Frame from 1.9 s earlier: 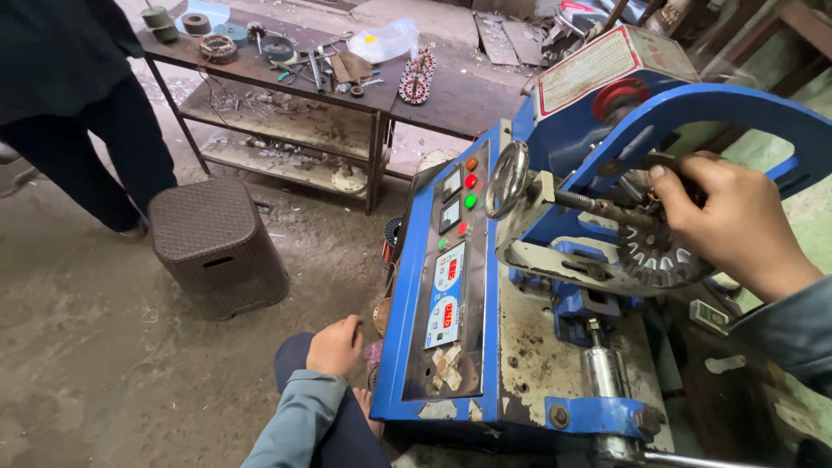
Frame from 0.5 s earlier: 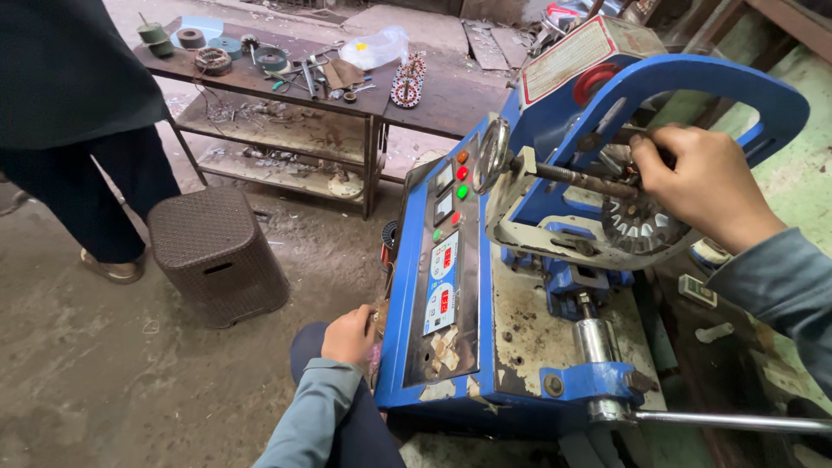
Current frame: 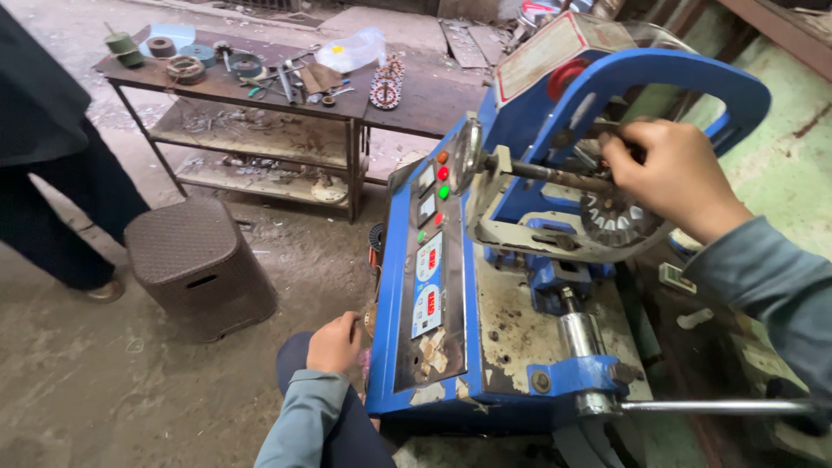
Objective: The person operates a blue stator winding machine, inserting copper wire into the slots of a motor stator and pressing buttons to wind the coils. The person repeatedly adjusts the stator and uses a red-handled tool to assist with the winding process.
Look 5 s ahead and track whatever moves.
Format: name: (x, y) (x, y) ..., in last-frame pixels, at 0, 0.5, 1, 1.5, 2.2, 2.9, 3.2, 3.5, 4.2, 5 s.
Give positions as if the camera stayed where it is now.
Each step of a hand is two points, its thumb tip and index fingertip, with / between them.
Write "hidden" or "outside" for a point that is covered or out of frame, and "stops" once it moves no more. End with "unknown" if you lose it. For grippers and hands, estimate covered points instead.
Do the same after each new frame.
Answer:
left hand: (356, 328)/(356, 318) (353, 349)/(354, 338) (354, 348)/(355, 337) (354, 346)/(353, 335) (351, 344)/(351, 333) stops
right hand: (605, 142)/(615, 149) (651, 144)/(653, 144) (651, 139)/(657, 154) (660, 126)/(668, 163) (683, 120)/(677, 146) (677, 126)/(674, 149) (671, 129)/(668, 152) (671, 128)/(669, 156) (655, 126)/(652, 138) (634, 133)/(643, 138)

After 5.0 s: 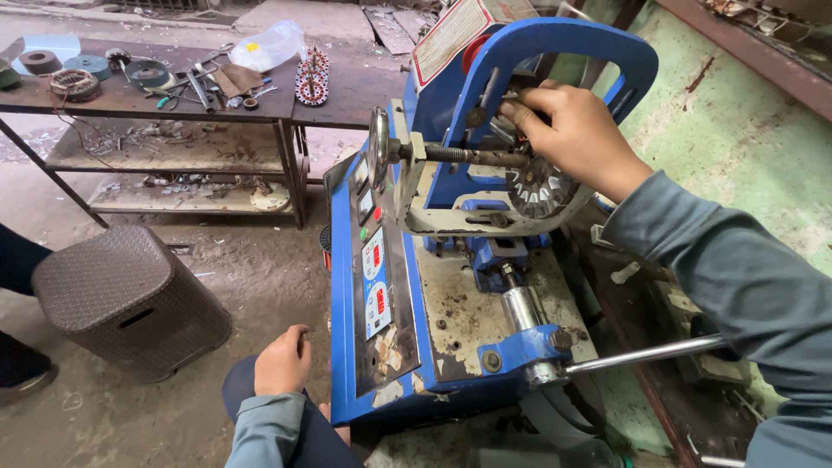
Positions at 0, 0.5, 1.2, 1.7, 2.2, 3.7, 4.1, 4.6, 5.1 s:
motor stator with copper coils: (541, 179) (541, 179) (541, 179) (541, 179) (541, 179) (541, 179) (541, 179) (549, 161) (563, 177)
red-handled steel lever: (663, 351) (663, 351) (663, 351) (663, 351) (663, 351) (663, 351) (663, 351) (634, 347) (664, 340)
left hand: (305, 339)/(304, 328) (305, 339)/(303, 328) (302, 340)/(302, 329) (304, 339)/(302, 330) (304, 340)/(302, 329) (318, 238)/(316, 229) (486, 200)/(509, 206) (509, 151)/(544, 139) (513, 152)/(540, 151)
right hand: (504, 111)/(516, 114) (500, 132)/(527, 130) (517, 96)/(536, 122) (515, 101)/(535, 128) (513, 102)/(530, 128) (516, 101)/(527, 122) (535, 101)/(552, 103) (747, 256)/(731, 254) (501, 335)/(521, 315)

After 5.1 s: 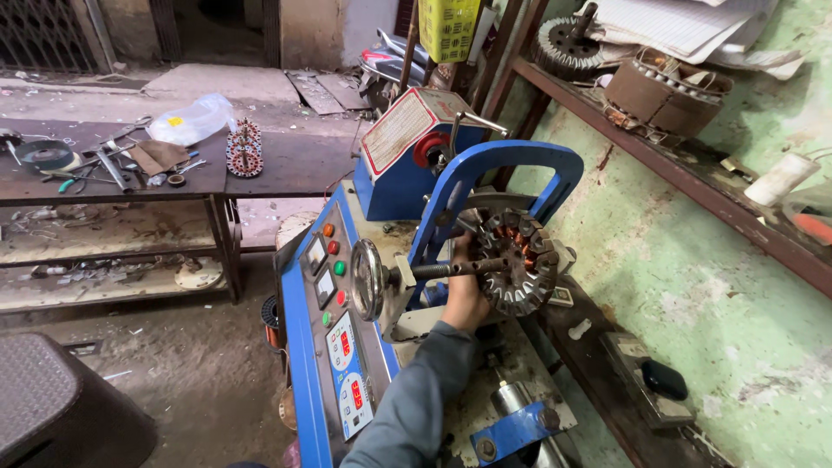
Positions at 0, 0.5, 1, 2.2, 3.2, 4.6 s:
motor stator with copper coils: (517, 263) (517, 263) (512, 254) (509, 244) (511, 259) (509, 267)
red-handled steel lever: (634, 415) (664, 407) (700, 399) (633, 419) stops
left hand: (464, 234)/(487, 230) (470, 248)/(483, 248) (470, 245)/(483, 243) (471, 231)/(481, 226) (322, 379)/(318, 360) (258, 448)/(267, 431)
right hand: (523, 467)/(531, 437) outside/(548, 445) (744, 350)/(723, 364) (730, 330)/(763, 338) (508, 223)/(509, 206) (503, 223)/(497, 205)

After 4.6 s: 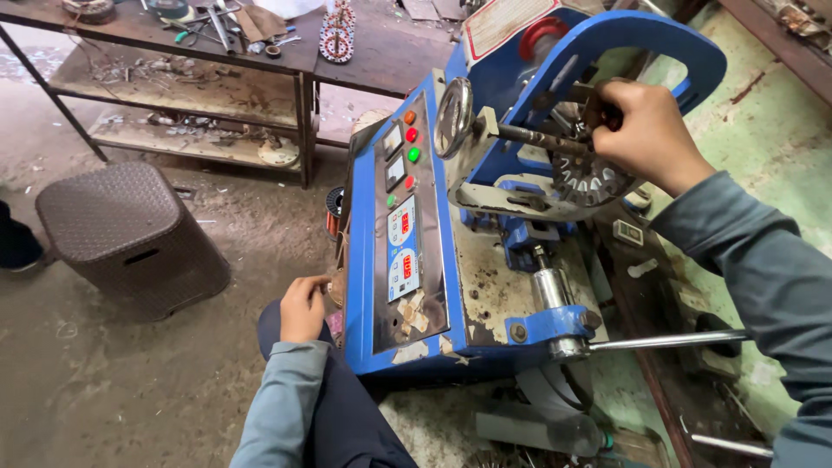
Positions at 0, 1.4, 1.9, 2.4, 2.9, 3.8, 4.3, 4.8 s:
left hand: (317, 288)/(325, 277) (339, 298)/(336, 291) (343, 300)/(344, 298) (341, 301)/(342, 297) (338, 302)/(338, 297) (329, 297)/(333, 294) stops
right hand: (598, 127)/(598, 107) (588, 121)/(592, 103) (588, 122)/(591, 99) (588, 120)/(590, 96) (589, 122)/(587, 89) (620, 140)/(605, 94) (613, 140)/(635, 92) (609, 141)/(631, 125)

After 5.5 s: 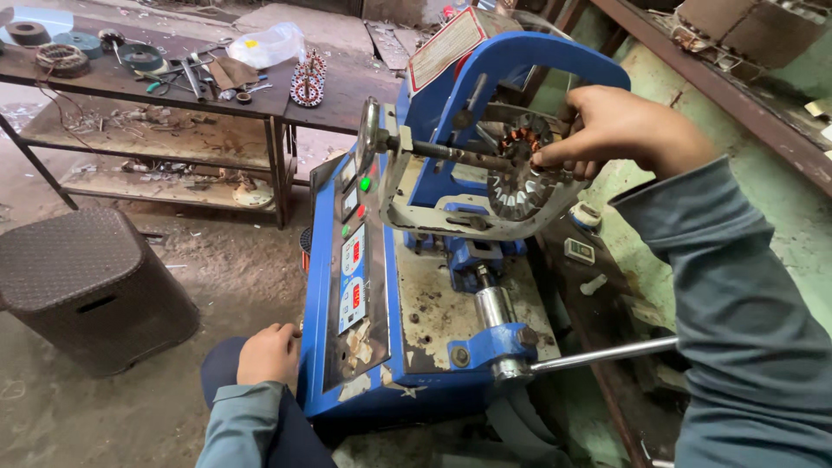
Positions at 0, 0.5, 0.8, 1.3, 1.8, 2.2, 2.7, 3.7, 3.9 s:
right hand: (540, 157)/(550, 146) (534, 140)/(557, 143) (533, 144)/(553, 144) (523, 139)/(561, 141) (507, 137)/(553, 92) (510, 143)/(520, 125) (505, 138)/(512, 123) (507, 142)/(511, 127) (505, 144)/(510, 127)

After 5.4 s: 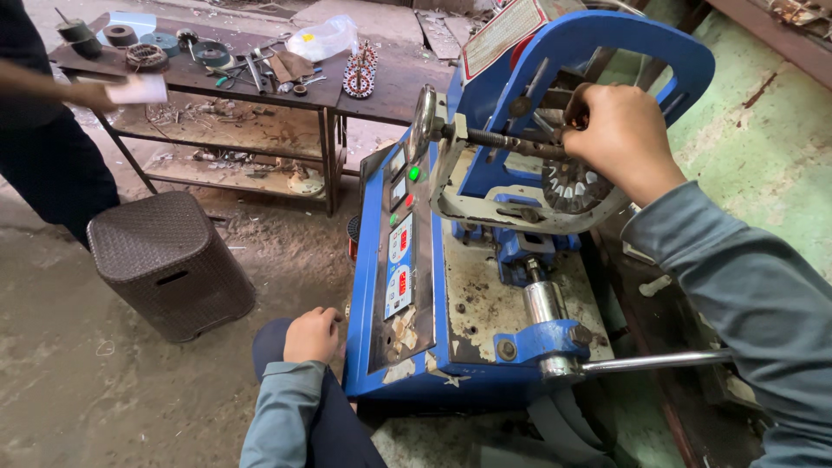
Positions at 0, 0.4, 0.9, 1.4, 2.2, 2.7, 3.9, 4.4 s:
motor stator with copper coils: (577, 173) (575, 172) (576, 172) (578, 173) (577, 173) (577, 172) (576, 170) (580, 150)
red-handled steel lever: (676, 359) (676, 359) (676, 359) (676, 359) (676, 359) (676, 359) (676, 359) (725, 346)
left hand: (334, 324)/(338, 319) (335, 323)/(338, 320) (334, 322)/(339, 318) (335, 324)/(337, 319) (334, 324)/(337, 319) (334, 324)/(336, 320) (558, 224)/(525, 172) (608, 200)/(570, 147)
right hand: (566, 134)/(572, 112) (563, 131)/(570, 114) (565, 136)/(574, 111) (568, 135)/(573, 110) (566, 136)/(571, 111) (566, 135)/(573, 112) (565, 138)/(573, 110) outside

